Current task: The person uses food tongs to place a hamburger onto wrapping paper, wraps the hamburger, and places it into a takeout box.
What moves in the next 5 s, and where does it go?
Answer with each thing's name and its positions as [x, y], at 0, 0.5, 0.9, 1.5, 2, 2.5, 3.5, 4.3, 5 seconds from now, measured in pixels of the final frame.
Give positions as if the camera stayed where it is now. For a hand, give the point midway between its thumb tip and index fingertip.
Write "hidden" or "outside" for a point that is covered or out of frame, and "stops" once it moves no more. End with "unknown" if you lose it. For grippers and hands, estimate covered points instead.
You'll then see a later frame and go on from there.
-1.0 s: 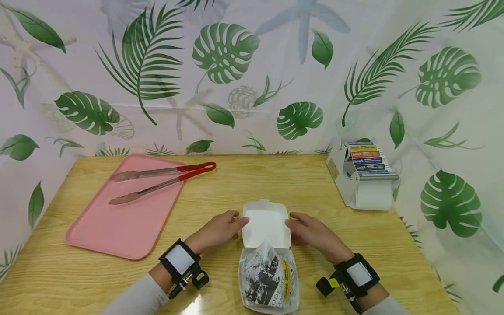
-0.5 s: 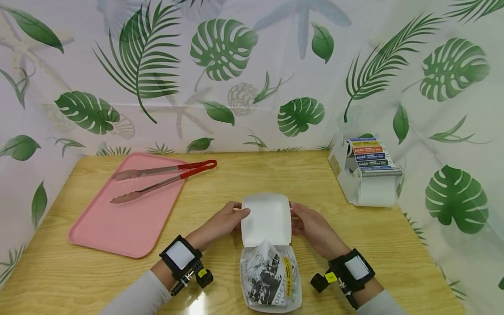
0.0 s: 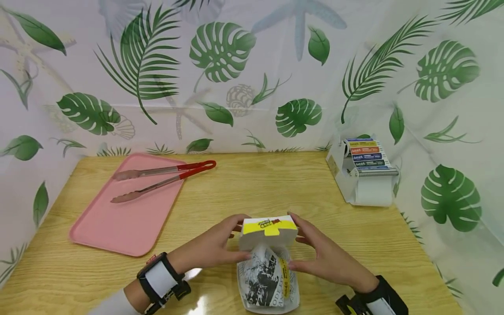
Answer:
yellow and white takeout burger box: [268, 261] [267, 272] [265, 265] [263, 263] [263, 261] [263, 251] [262, 239] stops
left hand: [259, 228] [254, 263] [260, 266] [259, 260] [258, 258] [257, 239] [259, 226] stops
right hand: [292, 228] [292, 263] [287, 264] [283, 265] [283, 263] [286, 243] [272, 223] stops

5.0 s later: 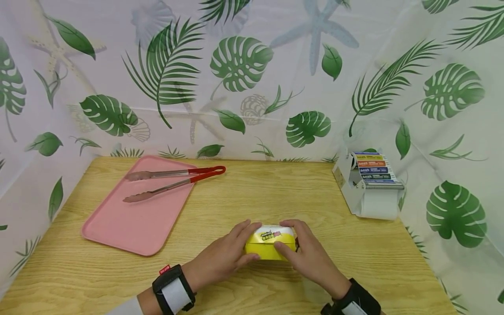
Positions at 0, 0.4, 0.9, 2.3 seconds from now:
yellow and white takeout burger box: [271, 242] [271, 244] [270, 245] [265, 251]
left hand: [268, 232] [268, 234] [267, 234] [265, 250]
right hand: [282, 226] [280, 226] [279, 227] [278, 244]

